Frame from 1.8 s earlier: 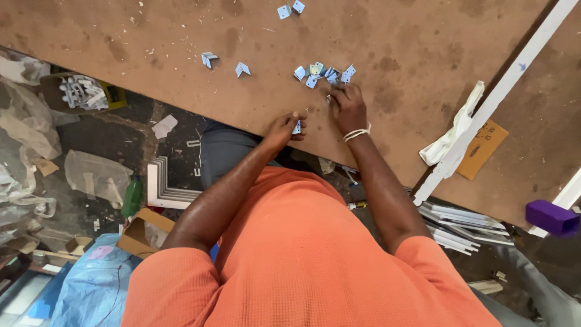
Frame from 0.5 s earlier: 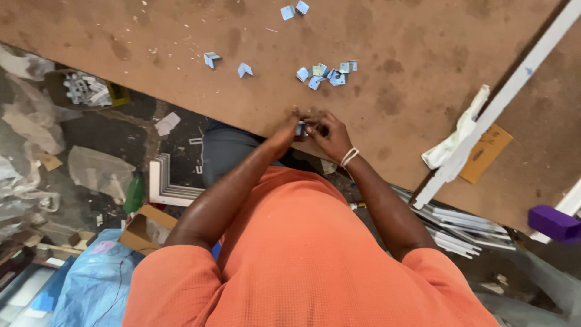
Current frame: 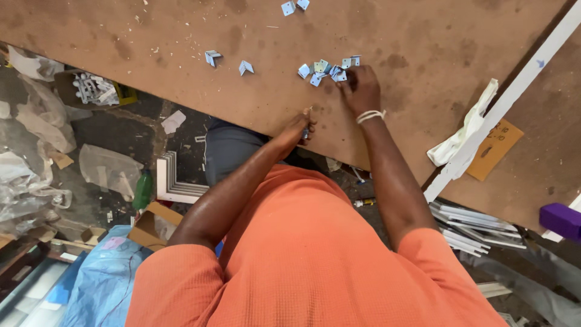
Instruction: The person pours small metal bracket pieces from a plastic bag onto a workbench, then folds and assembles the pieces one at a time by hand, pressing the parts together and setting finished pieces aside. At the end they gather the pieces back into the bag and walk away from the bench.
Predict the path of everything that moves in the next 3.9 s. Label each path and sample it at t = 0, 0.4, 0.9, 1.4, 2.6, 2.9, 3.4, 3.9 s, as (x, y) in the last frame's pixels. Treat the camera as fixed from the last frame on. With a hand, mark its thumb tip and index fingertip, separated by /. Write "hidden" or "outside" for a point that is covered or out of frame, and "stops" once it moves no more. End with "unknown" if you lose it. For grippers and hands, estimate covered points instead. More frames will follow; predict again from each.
left hand: (307, 109)/(316, 123) (304, 108)/(313, 121) (300, 104)/(312, 116) (305, 103)/(319, 117) (300, 103)/(317, 116) (307, 107)/(319, 119) (306, 109)/(316, 121) (303, 98)/(314, 109)
right hand: (344, 81)/(349, 73) (345, 79)/(346, 67) (350, 77)/(351, 73) (321, 120)/(324, 118) (328, 111)/(331, 108) (325, 107)/(325, 102) (363, 44)/(367, 44) (342, 82)/(345, 80)

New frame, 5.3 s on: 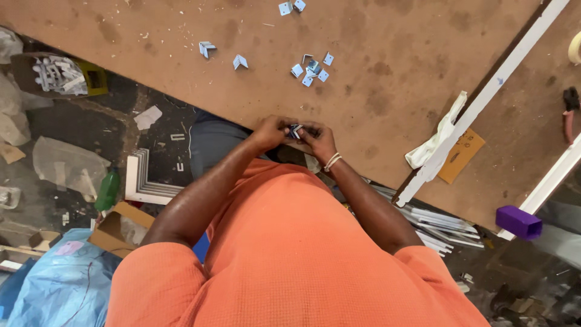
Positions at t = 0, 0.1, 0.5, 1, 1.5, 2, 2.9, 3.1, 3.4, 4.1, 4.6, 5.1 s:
stack of metal angle brackets: (295, 132) (296, 133) (296, 132) (298, 128) (270, 97) (265, 87) stops
stack of metal angle brackets: hidden hidden hidden hidden hidden hidden (279, 118) (294, 128) (296, 116) (285, 126) (286, 110) (281, 112)
small metal angle bracket: (328, 59) (328, 59) (328, 59) (328, 59) (328, 59) (328, 59) (328, 59) (328, 59) (328, 59) (328, 59) (328, 59) (321, 76)
left hand: (291, 131)/(300, 121) (292, 133)/(299, 122) (292, 131)/(289, 124) (293, 130)/(292, 121) (268, 100)/(264, 94) (263, 89)/(258, 89) (288, 107)/(292, 100) (295, 103)/(311, 113) (296, 97)/(312, 106) (282, 102)/(300, 113) (272, 91)/(292, 95) (257, 95)/(284, 98)
right hand: (298, 129)/(296, 123) (298, 130)/(296, 125) (299, 131)/(293, 128) (296, 133)/(294, 124) (270, 103)/(273, 90) (269, 92)/(270, 87) (285, 114)/(283, 108) (306, 116)/(305, 110) (301, 132)/(298, 124) (335, 75)/(339, 68) (315, 93)/(320, 93) (324, 80)/(327, 69)

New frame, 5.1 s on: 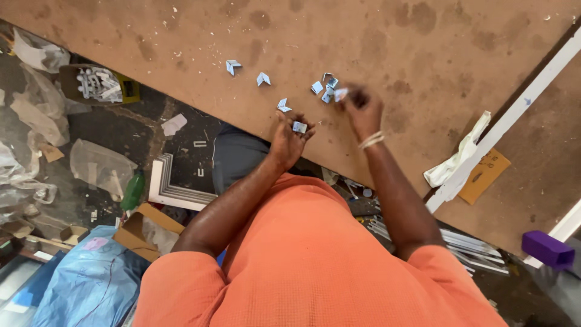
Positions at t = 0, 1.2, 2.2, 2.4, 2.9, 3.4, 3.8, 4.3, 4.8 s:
stack of metal angle brackets: (300, 127) (303, 132) (303, 139) (302, 144) (303, 139) (307, 137) (306, 134) (298, 142) (295, 138)
small metal angle bracket: (327, 97) (327, 97) (327, 97) (327, 97) (321, 123) (309, 136) hidden hidden hidden
small metal angle bracket: (327, 75) (327, 75) (327, 75) (327, 75) (327, 75) (327, 75) (327, 75) (327, 75) (303, 133)
left hand: (277, 111)/(303, 114) (292, 109)/(311, 120) (308, 119)/(317, 131) (305, 121)/(309, 135) (306, 123)/(309, 133) (304, 123)/(308, 125) (303, 118)/(309, 123) (290, 114)/(309, 131) (280, 112)/(307, 122)
right hand: (343, 97)/(346, 87) (312, 126)/(310, 118) (313, 145)/(310, 141) (329, 106)/(331, 101) (326, 118)/(325, 117) (310, 129)/(310, 124) (314, 122)/(312, 121) (339, 85)/(335, 71) (308, 129)/(309, 120)

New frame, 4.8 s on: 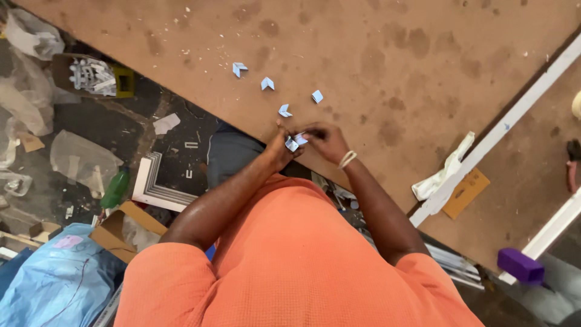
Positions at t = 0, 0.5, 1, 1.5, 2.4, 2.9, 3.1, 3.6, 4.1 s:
stack of metal angle brackets: (291, 144) (290, 147) (286, 148) (291, 151) (295, 167) (288, 153) (285, 143) (276, 149) (307, 180)
small metal angle bracket: (317, 96) (320, 97) (291, 147) hidden hidden hidden hidden hidden hidden
left hand: (279, 117)/(304, 129) (284, 118)/(303, 135) (282, 118)/(298, 136) (287, 121)/(304, 140) (293, 175)/(301, 169) (284, 152)/(285, 146) (275, 140)/(272, 136) (265, 130)/(274, 128) (291, 148)/(297, 148)
right hand: (306, 136)/(307, 127) (316, 98)/(320, 95) (291, 154)/(296, 147) (301, 158)/(299, 154) (291, 169)/(290, 158) (286, 156)/(285, 147) (278, 145)/(280, 136) (266, 147)/(282, 138) (298, 176)/(310, 169)

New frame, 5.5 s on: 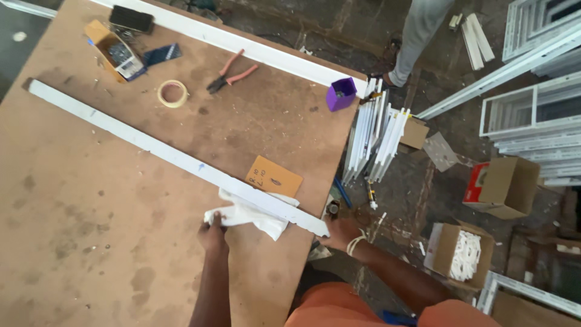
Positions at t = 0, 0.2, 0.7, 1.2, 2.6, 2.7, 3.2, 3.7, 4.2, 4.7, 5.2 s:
white plastic bag: (252, 214) (221, 229) (179, 288) (206, 310) (242, 326) outside outside outside outside outside outside
long white frame strip: (182, 161) (187, 153) (251, 215) stops
left hand: (215, 207)/(217, 208) (185, 247)/(186, 244) (213, 305)/(202, 302) outside/(235, 319) outside outside outside outside outside outside outside
right hand: (318, 237)/(326, 221) (335, 221)/(341, 206) (263, 236)/(257, 224) (205, 293)/(202, 293) (260, 305)/(253, 301) (262, 310)/(251, 304) outside outside outside outside outside

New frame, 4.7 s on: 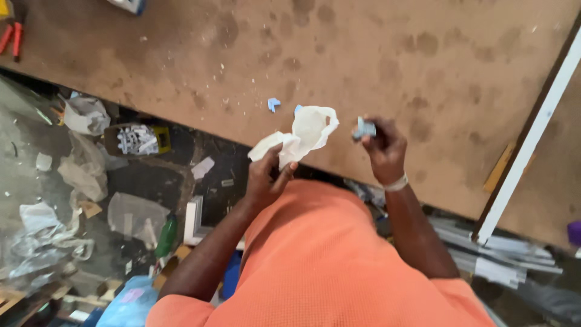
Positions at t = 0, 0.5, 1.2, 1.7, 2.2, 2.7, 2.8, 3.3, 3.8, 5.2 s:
white plastic bag: (300, 136) (283, 153) (273, 160) (282, 155) (283, 154) (286, 149) (290, 145) (310, 137) (391, 147) (449, 111)
stack of metal angle brackets: (273, 104) (273, 104) (273, 104) (273, 104) (273, 104) (297, 102) (316, 96) hidden hidden hidden
stack of metal angle brackets: (364, 129) (283, 147) hidden hidden hidden hidden hidden hidden hidden hidden
left hand: (294, 164)/(285, 145) (271, 173)/(260, 153) (251, 185)/(242, 168) (258, 183)/(253, 162) (255, 179)/(256, 159) (270, 181)/(260, 158) (276, 177)/(266, 152) (290, 160)/(288, 158) (370, 152)/(378, 151) (401, 114)/(409, 103)
right hand: (361, 135)/(364, 121) (293, 153)/(293, 151) (304, 117)/(298, 103) (301, 118)/(293, 108) (285, 114)/(285, 109) (296, 101)/(289, 93) (315, 97)/(313, 87) (312, 152)/(314, 147) (391, 151)/(404, 145) unknown

